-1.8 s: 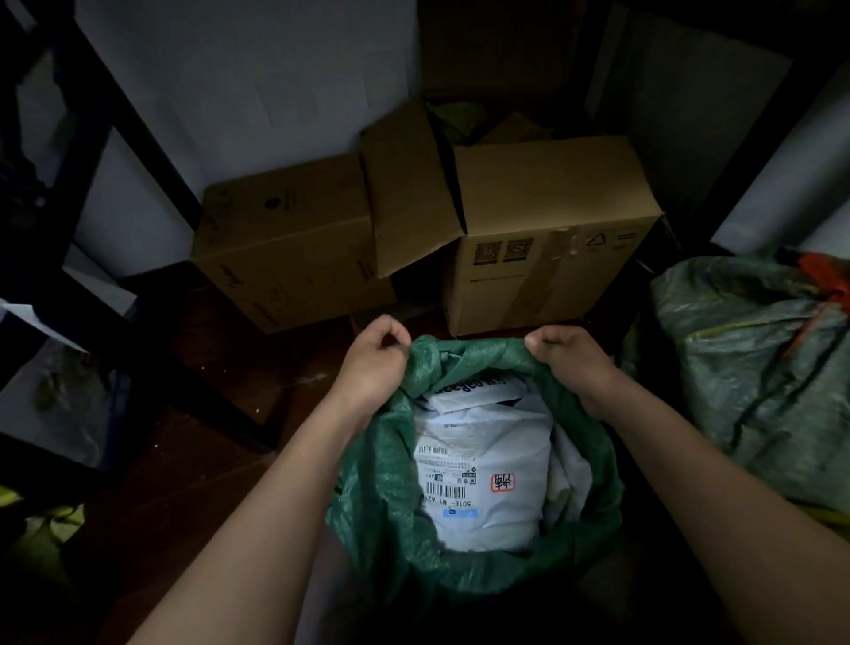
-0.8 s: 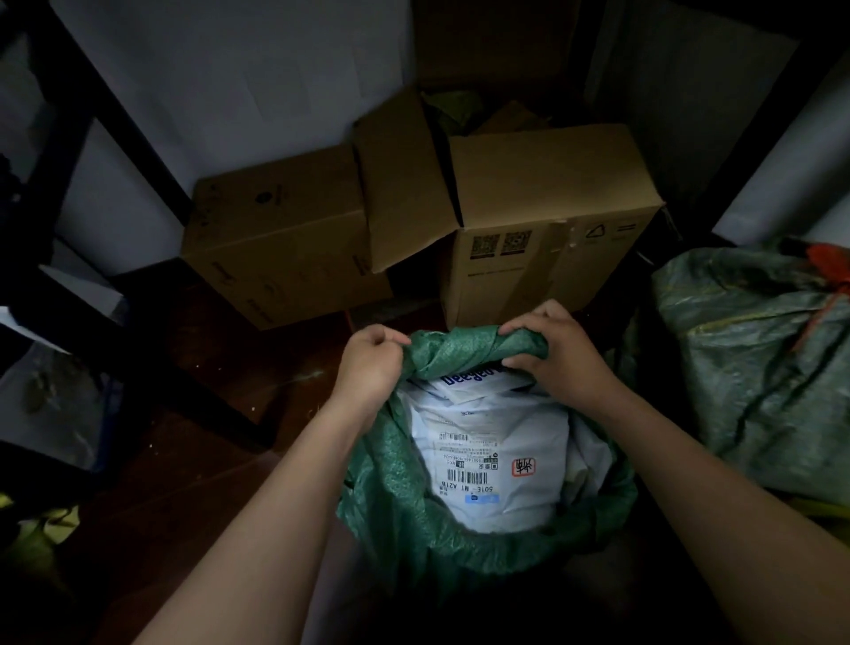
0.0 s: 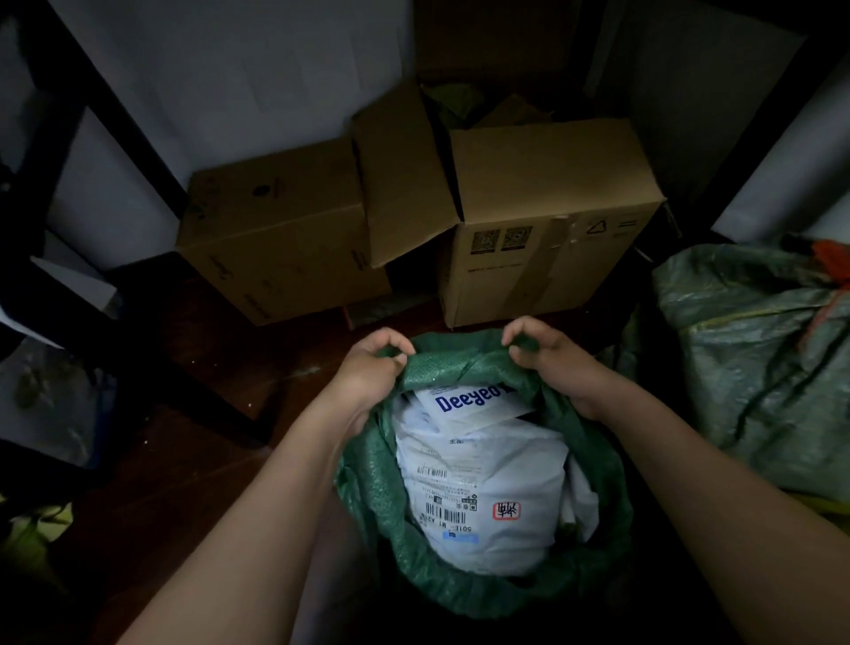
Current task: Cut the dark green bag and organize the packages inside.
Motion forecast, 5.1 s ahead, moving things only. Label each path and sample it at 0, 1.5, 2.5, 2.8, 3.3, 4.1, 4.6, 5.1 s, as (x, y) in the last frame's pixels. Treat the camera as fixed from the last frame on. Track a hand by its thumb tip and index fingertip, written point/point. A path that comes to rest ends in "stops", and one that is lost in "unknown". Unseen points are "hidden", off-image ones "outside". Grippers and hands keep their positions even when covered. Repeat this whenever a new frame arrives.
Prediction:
dark green woven bag of packages: (483, 479) (480, 502) (459, 489) (477, 486) (481, 479) (462, 486) (466, 493) (489, 485)
left hand: (400, 356)/(412, 352) (415, 381)/(415, 380) (391, 356)/(387, 380) (409, 358)/(409, 378) (437, 389)/(408, 377) (331, 354)/(343, 350) (366, 353)/(367, 370) (390, 325)/(407, 351)
right hand: (509, 349)/(507, 349) (474, 392)/(476, 380) (487, 396)/(490, 383) (442, 379)/(450, 329) (499, 348)/(491, 342) (517, 328)/(512, 336) (517, 338)/(518, 340) (464, 355)/(460, 303)

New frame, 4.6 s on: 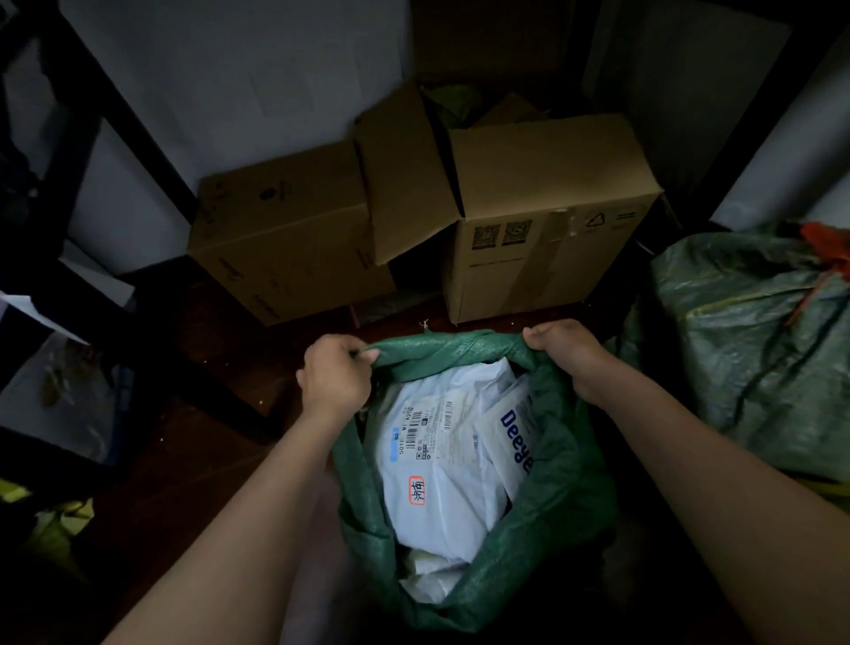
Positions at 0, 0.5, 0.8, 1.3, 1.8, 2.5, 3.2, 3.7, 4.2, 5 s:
dark green woven bag of packages: (471, 479) (492, 469) (498, 480) (485, 480) (479, 467) (467, 480) (463, 453) (482, 461) (484, 471) (482, 469)
left hand: (372, 346)/(373, 362) (394, 318)/(412, 343) (400, 318)/(409, 336) (422, 387)/(411, 374) (380, 316)/(396, 331) (436, 343)/(411, 340) (374, 317)/(377, 335) (395, 324)/(413, 336) (440, 372)/(415, 336) (348, 354)/(369, 348)
right hand: (518, 329)/(519, 331) (467, 344)/(462, 295) (475, 336)/(493, 357) (496, 311)/(499, 340) (527, 321)/(501, 323) (498, 313)/(497, 343) (516, 329)/(510, 346) (476, 352)/(461, 315) (520, 299)/(555, 332) (527, 318)/(513, 304)

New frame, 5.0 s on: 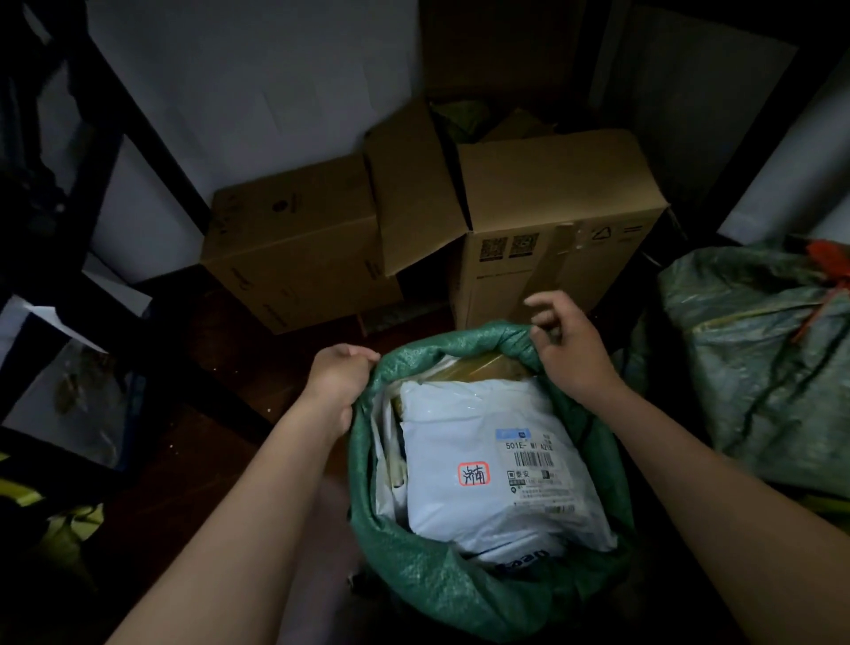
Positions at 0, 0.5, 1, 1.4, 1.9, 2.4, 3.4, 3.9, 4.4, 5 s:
dark green woven bag of packages: (489, 481) (496, 488) (488, 483) (452, 462) (448, 477) (433, 446) (445, 494) (436, 458) (408, 389) (413, 378)
left hand: (357, 365)/(377, 358) (412, 352)/(397, 351) (368, 376)/(375, 383) (341, 370)/(338, 369) (338, 400)/(319, 400) (362, 409)/(331, 403) (345, 428)/(294, 458) (347, 390)/(364, 383) (305, 422)/(306, 411) (305, 389)/(298, 379)
right hand: (534, 331)/(520, 317) (526, 325)/(530, 352) (539, 326)/(539, 351) (520, 352)/(516, 336) (512, 398)/(518, 368) (508, 418)/(501, 410) (507, 436)/(503, 406) (513, 403)/(507, 402) (502, 399)/(491, 384) (520, 390)/(515, 330)

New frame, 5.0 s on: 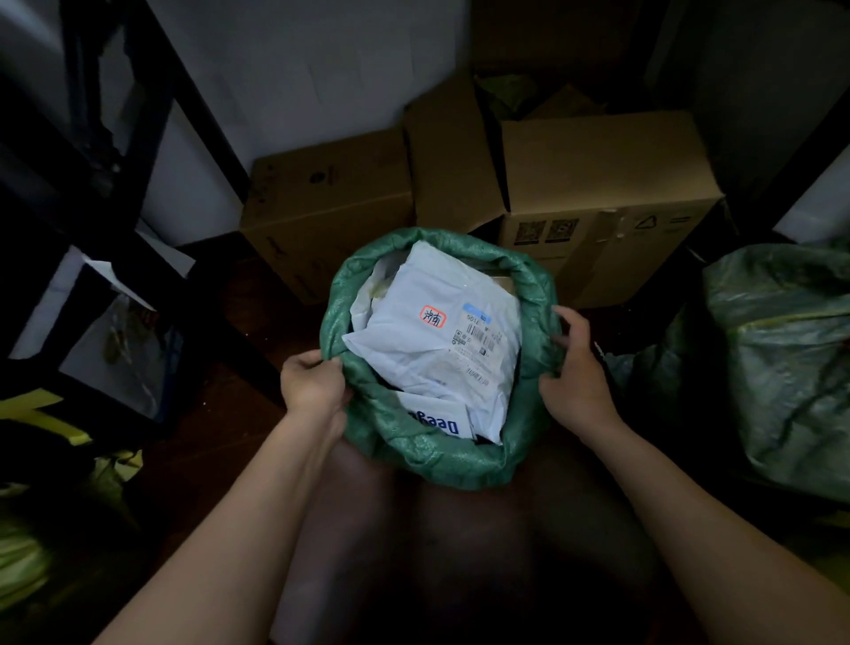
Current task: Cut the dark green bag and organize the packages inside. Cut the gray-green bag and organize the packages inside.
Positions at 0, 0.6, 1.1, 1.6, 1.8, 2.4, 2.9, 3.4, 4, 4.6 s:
dark green woven bag of packages: (441, 356) (380, 417) (301, 473) (162, 547) (158, 554) (190, 531) (144, 484) stops
gray-green woven bag: (784, 364) (784, 364) (784, 364) (784, 364) (784, 364) (784, 364) (784, 364) (784, 364) (784, 364) (828, 344)
red zip tie: outside outside outside outside outside outside outside outside outside (793, 264)
left hand: (334, 359)/(328, 349) (239, 402)/(274, 382) (101, 536)/(144, 507) outside outside (161, 437)/(89, 435) (418, 362)/(383, 289) (632, 375)/(621, 297) (650, 388)/(630, 315) (729, 289)/(717, 233)
right hand: (547, 377)/(547, 316) (484, 395)/(455, 344) (375, 430)/(332, 402) (252, 470)/(198, 438) (233, 481)/(208, 447) (292, 434)/(303, 369) (482, 370)/(502, 297) (812, 336)/outside outside (839, 299)/(849, 295)

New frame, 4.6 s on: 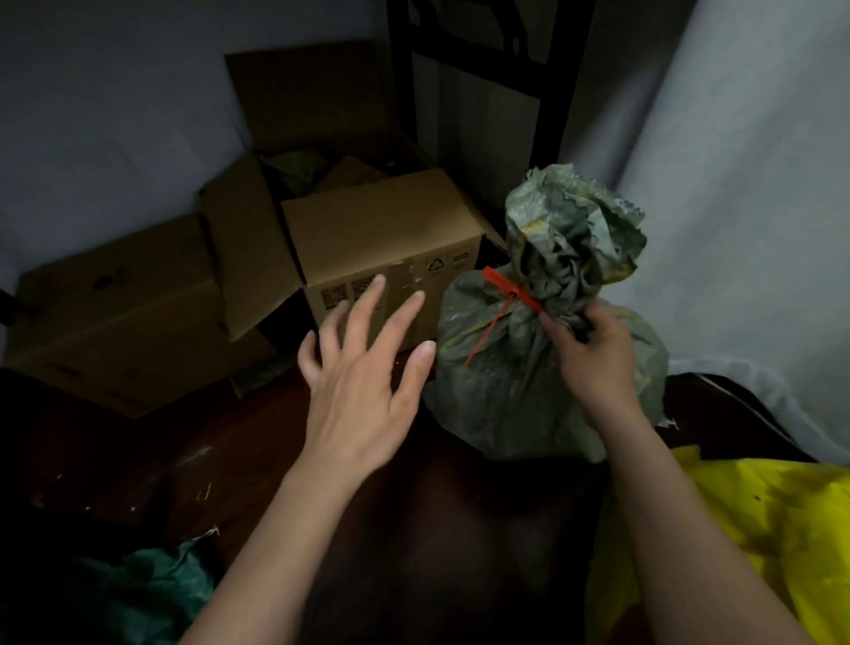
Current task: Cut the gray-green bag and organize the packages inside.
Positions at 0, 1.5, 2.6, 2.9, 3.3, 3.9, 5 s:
gray-green woven bag: (545, 348) (276, 507) (244, 540) (232, 546) (199, 570) (160, 596) (160, 596)
red zip tie: (510, 290) (167, 429) (183, 452) (165, 445) (139, 454) (122, 513) (122, 513)
left hand: (427, 342)/(422, 292) (209, 441)/(183, 366) (246, 483)/(229, 408) (227, 467)/(212, 412) (203, 471)/(196, 420) (48, 465)/(34, 384) unknown
right hand: (541, 312)/(548, 306) (214, 493)/(229, 350) (229, 468)/(227, 418) (215, 482)/(209, 413) (219, 449)/(217, 427) (75, 405)/(52, 348) outside

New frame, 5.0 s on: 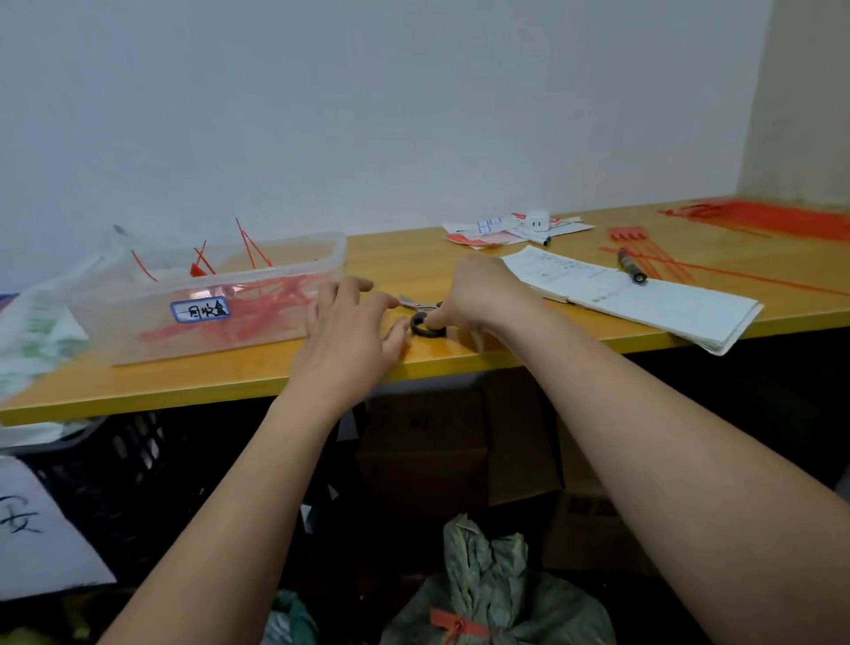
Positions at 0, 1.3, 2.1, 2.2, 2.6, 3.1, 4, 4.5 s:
gray-green woven bag: (494, 609) outside outside outside outside outside outside outside
black-handled scissors: (425, 319) (540, 597) (581, 598) (585, 597) (559, 629) outside outside outside
red zip tie: (457, 624) (479, 632) (498, 630) (499, 629) (477, 597) (476, 592) (480, 594) (489, 605)
left hand: (405, 315)/(395, 293) outside/(505, 572) outside/(529, 603) outside/(531, 598) (514, 629)/(501, 582) (510, 624)/(499, 575) (517, 625)/(505, 578) (528, 639)/(519, 584)
right hand: (419, 317)/(457, 306) (542, 623)/(546, 613) (568, 617)/(553, 614) (570, 615)/(557, 612) outside outside outside outside

